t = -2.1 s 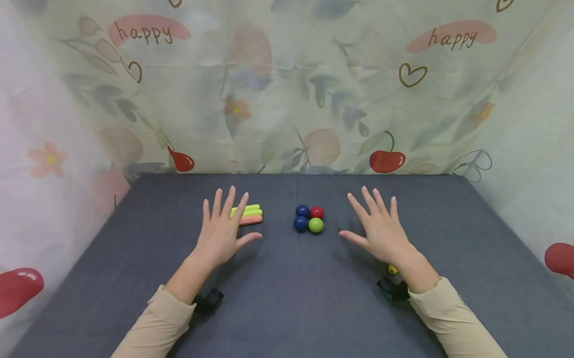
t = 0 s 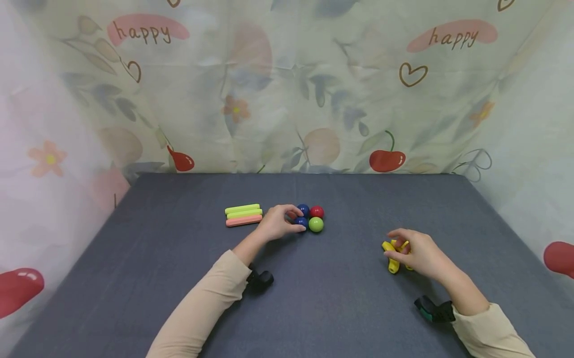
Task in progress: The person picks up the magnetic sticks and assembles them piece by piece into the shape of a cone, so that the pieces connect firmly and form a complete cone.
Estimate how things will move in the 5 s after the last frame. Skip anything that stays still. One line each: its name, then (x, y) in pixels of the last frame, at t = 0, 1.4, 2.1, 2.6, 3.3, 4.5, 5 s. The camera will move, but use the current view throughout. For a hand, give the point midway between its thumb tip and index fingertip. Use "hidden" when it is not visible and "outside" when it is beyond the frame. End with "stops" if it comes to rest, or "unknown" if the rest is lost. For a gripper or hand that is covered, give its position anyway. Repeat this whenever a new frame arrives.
blue magnetic ball: (301, 224) (289, 233) (294, 248) (296, 250) (297, 247) (315, 233) (322, 243)
yellow curved magnetic stick: (393, 257) (358, 245) (321, 248) (318, 248) (320, 262) (302, 254) (296, 247)
left hand: (303, 221) (290, 230) (295, 244) (296, 246) (298, 243) (301, 252) (297, 239)
right hand: (381, 244) (351, 243) (316, 247) (314, 247) (309, 252) (311, 241) (317, 243)

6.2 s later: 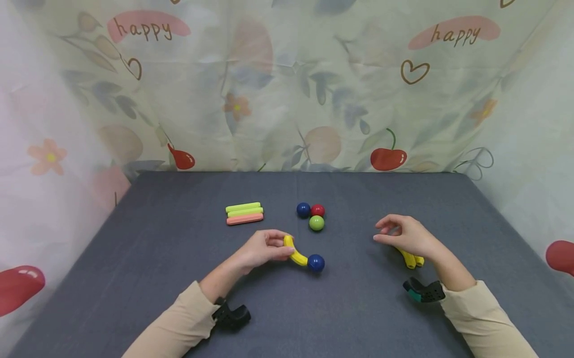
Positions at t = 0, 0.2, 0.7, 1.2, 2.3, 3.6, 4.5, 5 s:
blue magnetic ball: (316, 263) (315, 271) (312, 271) (313, 268) (318, 270) (322, 272) (333, 264) (336, 264)
yellow curved magnetic stick: (294, 255) (294, 260) (292, 261) (293, 260) (296, 262) (301, 273) (318, 281) (321, 285)
yellow curved magnetic stick: (407, 256) (407, 256) (406, 255) (404, 254) (335, 253) (330, 251) (321, 246) (320, 248)
left hand: (293, 243) (293, 247) (291, 247) (291, 247) (292, 251) (292, 261) (301, 277) (302, 240)
right hand: (371, 232) (377, 233) (389, 240) (388, 242) (335, 238) (322, 251) stops

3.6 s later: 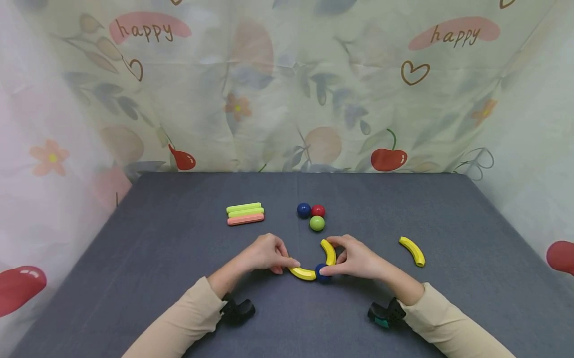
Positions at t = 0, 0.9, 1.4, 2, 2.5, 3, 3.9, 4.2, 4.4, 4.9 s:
blue magnetic ball: (323, 272) (333, 265) (336, 264) (337, 263) (337, 263) (337, 263) (337, 263) (337, 263) (335, 266) (332, 278)
yellow curved magnetic stick: (301, 273) (318, 282) (322, 285) (328, 288) (328, 288) (328, 288) (328, 288) (328, 288) (323, 289) (311, 292)
yellow curved magnetic stick: (330, 252) (322, 246) (321, 248) (318, 250) (318, 250) (318, 250) (318, 250) (318, 250) (319, 251) (321, 255)
green magnetic ball: (317, 224) (317, 224) (317, 224) (317, 224) (318, 225) (305, 226) (294, 252) (297, 252) (298, 249) (302, 247)
left hand: (292, 262) (301, 277) (303, 240) (312, 220) (317, 222) (303, 225) (294, 249) (296, 249) (297, 247) (301, 243)

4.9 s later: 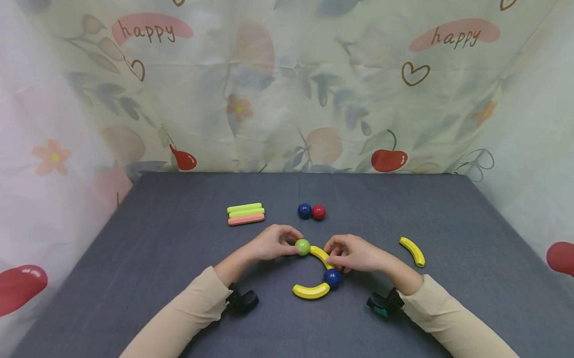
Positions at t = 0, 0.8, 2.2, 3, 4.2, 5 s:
blue magnetic ball: (333, 278) (328, 285) (302, 282) (293, 283) stops
yellow curved magnetic stick: (311, 292) (302, 286) (289, 264) stops
yellow curved magnetic stick: (322, 256) (331, 263) (326, 278) (319, 288) stops
green magnetic ball: (302, 247) (315, 244) (331, 255) (334, 268) stops
yellow curved magnetic stick: (414, 250) (414, 250) (414, 250) (415, 252) (365, 245) (344, 249)
left hand: (302, 243) (301, 250) (295, 254) stops
right hand: (324, 255) (325, 253) (341, 263) (396, 235) (355, 233) (338, 237)

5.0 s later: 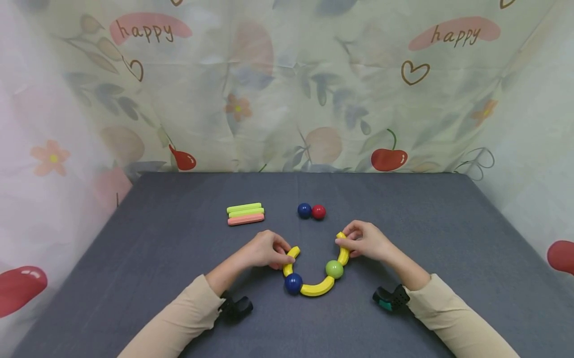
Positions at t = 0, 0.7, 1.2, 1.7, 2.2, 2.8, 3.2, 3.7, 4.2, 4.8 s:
blue magnetic ball: (293, 283) (293, 283) (293, 283) (299, 285) (303, 289) (322, 294) stops
yellow curved magnetic stick: (289, 261) (289, 261) (289, 261) (290, 263) (291, 269) (300, 283) stops
yellow curved magnetic stick: (318, 288) (318, 290) (319, 289) (325, 287) (330, 287) (342, 283) stops
green magnetic ball: (335, 270) (334, 270) (335, 271) (336, 266) (337, 263) (341, 257) stops
yellow curved magnetic stick: (344, 249) (337, 246) (334, 249) (327, 248) (323, 246) stops
blue magnetic ball: (304, 211) (304, 211) (304, 211) (304, 211) (304, 211) (304, 211) (304, 211) (304, 211) (304, 211) (297, 220)
left hand: (292, 255) (293, 254) (294, 253) (294, 256) (296, 256) (295, 266) (295, 254) (301, 207) (304, 208) (296, 219)
right hand: (338, 237) (329, 245) (326, 251) stops

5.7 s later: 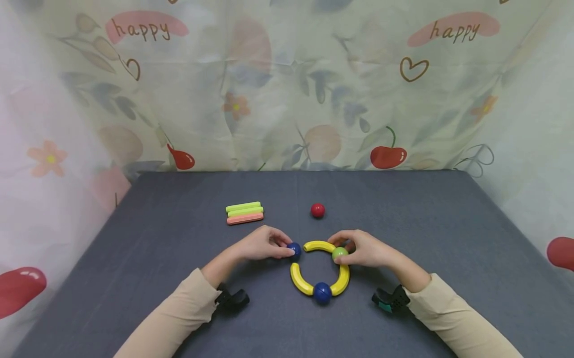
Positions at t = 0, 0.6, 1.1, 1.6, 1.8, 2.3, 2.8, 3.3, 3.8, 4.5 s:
left hand: (292, 247) (298, 248) (297, 251) (297, 257) (297, 257) (297, 257) (300, 254) (301, 272) (301, 271) (294, 252)

